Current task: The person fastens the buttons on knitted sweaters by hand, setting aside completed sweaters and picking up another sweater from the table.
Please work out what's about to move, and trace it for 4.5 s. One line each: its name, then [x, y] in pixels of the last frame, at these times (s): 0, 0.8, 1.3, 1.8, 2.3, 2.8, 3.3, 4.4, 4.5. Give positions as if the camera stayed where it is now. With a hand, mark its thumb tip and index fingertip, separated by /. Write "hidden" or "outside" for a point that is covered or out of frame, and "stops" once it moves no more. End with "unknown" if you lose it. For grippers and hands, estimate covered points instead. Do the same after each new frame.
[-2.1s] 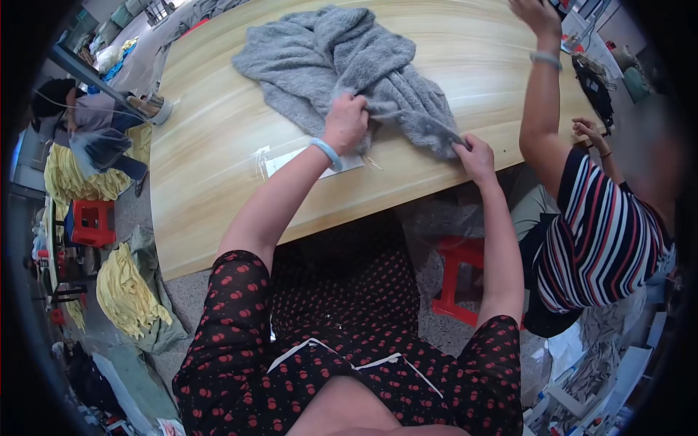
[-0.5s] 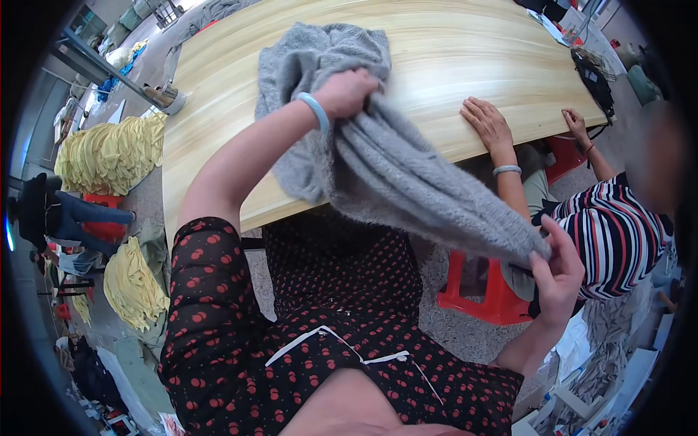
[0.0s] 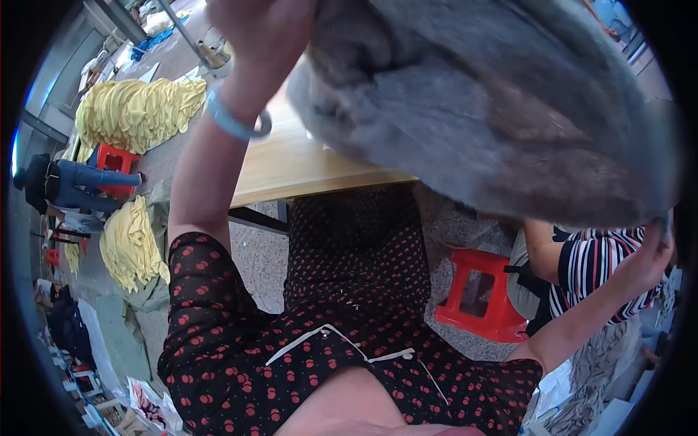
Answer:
gray knitted cardigan sweater: [469, 109] [386, 216] [442, 244] [409, 269] [351, 259] [344, 221] [328, 238] [313, 240] [314, 239]
left hand: outside [431, 267]/[437, 263] [284, 172]/[298, 155] unknown
right hand: [653, 224]/[659, 221] [667, 280]/[674, 259] unknown

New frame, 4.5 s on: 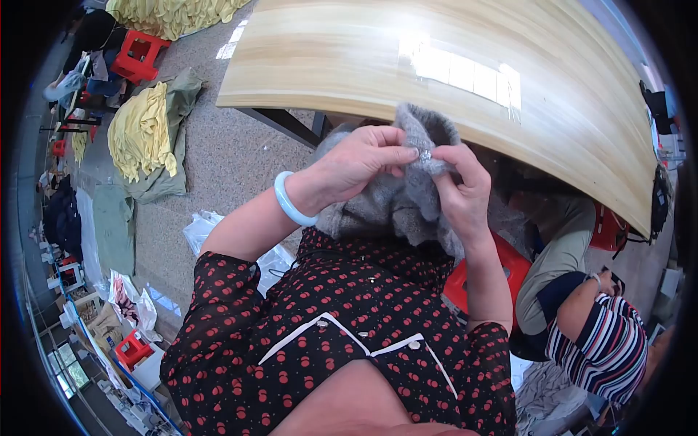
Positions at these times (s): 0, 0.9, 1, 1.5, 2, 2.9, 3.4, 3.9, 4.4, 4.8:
gray knitted cardigan sweater: [398, 194] [382, 194] [381, 195] [385, 194] [392, 191] [433, 195] [431, 184] [405, 187] [403, 191] [408, 195]
left hand: [419, 151]/[422, 154] [378, 160]/[388, 151] [378, 158]/[391, 149] [382, 155]/[394, 147] [394, 153]/[401, 141] [389, 133]/[398, 129] [452, 158]/[468, 162] [382, 168]/[383, 177] [359, 181]/[358, 184] [380, 188]/[384, 190]
right hand: [437, 169]/[433, 155] [407, 160]/[397, 134] [409, 158]/[396, 135] [414, 157]/[405, 143] [426, 158]/[420, 144] [438, 153]/[437, 146] [498, 121]/[496, 103] [487, 166]/[482, 147] [499, 172]/[497, 158] [516, 176]/[516, 159]

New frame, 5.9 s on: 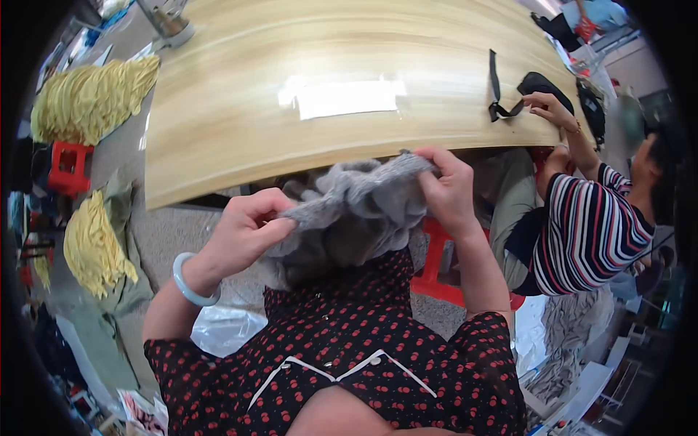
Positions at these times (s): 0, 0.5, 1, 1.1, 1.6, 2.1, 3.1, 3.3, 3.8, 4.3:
gray knitted cardigan sweater: [344, 216] [354, 230] [348, 237] [348, 237] [353, 226] [345, 236] [304, 240] [304, 239] [307, 235] [313, 236]
left hand: [289, 224]/[297, 222] [318, 190]/[322, 184] [308, 197]/[314, 190] [307, 205]/[308, 199] [298, 221]/[305, 209] [292, 208]/[305, 196] [312, 197]/[320, 182] [314, 195]/[323, 181] [318, 193]/[328, 182] [322, 221]/[314, 188]
right hand: [424, 168]/[415, 153] [371, 220]/[354, 205] [341, 208]/[332, 193] [338, 210]/[331, 196] [321, 214]/[315, 196] [323, 202]/[320, 196] [342, 200]/[330, 187] [345, 197]/[334, 184] [347, 196]/[335, 183] [365, 190]/[353, 176]

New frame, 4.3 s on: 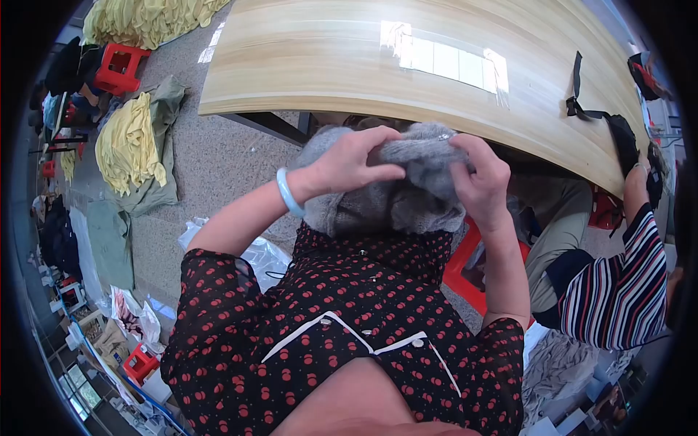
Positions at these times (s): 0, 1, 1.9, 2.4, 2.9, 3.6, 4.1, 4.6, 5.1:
gray knitted cardigan sweater: [387, 187] [403, 182] [431, 197] [398, 195] [398, 198] [384, 189] [424, 182] [433, 194] [420, 188]
left hand: [402, 175]/[402, 139] [348, 203]/[347, 204] [441, 147]/[450, 148] [428, 140]/[440, 144] [419, 152]/[423, 143] [363, 173]/[367, 173] [342, 158]/[345, 162] [438, 130]/[445, 128] [430, 138]/[435, 133]
right hand: [457, 160]/[453, 141] [470, 178]/[468, 160] [515, 190]/[516, 168] [460, 172]/[452, 153] [443, 163]/[437, 147] [432, 165]/[421, 147] [476, 149]/[474, 125] [456, 160]/[453, 136] [449, 155]/[445, 137]

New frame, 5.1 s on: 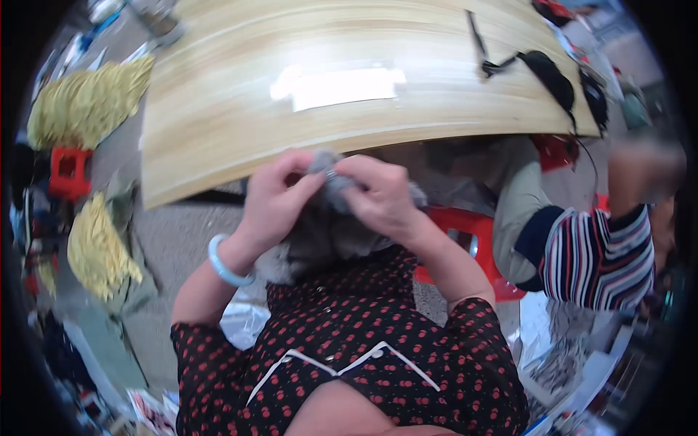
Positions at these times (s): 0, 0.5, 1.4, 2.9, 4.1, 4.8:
gray knitted cardigan sweater: [329, 223] [346, 227] [309, 235] [301, 239] [320, 218] [335, 216]
left hand: [320, 177]/[325, 170] [304, 197]/[309, 185] [302, 198]/[313, 186] [303, 178]/[314, 175] [270, 223]/[271, 220] [308, 192]/[314, 182]
right hand: [348, 182]/[336, 168] [325, 193]/[325, 184] [339, 186]/[323, 177] [337, 185]/[317, 178] [389, 174]/[379, 165] [345, 207]/[333, 191]

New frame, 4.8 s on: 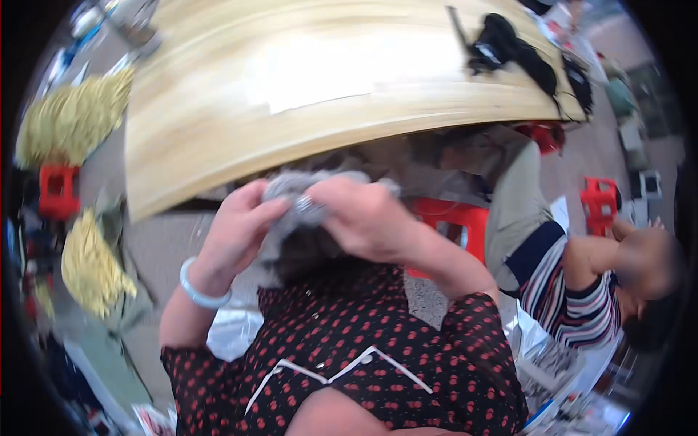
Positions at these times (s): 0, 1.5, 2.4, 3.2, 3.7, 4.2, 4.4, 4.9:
gray knitted cardigan sweater: [314, 223] [292, 247] [295, 235] [294, 247] [283, 258] [246, 306] stops
left hand: [285, 200]/[291, 189] [286, 221]/[292, 200] [278, 216]/[276, 200] [283, 300]/[287, 295] [251, 308]/[252, 306] [204, 366]/[149, 338] unknown
right hand: [323, 213]/[310, 197] [316, 206]/[295, 192] [355, 183]/[343, 176] [335, 249]/[328, 243] [303, 230]/[300, 221] [287, 232]/[272, 202] unknown

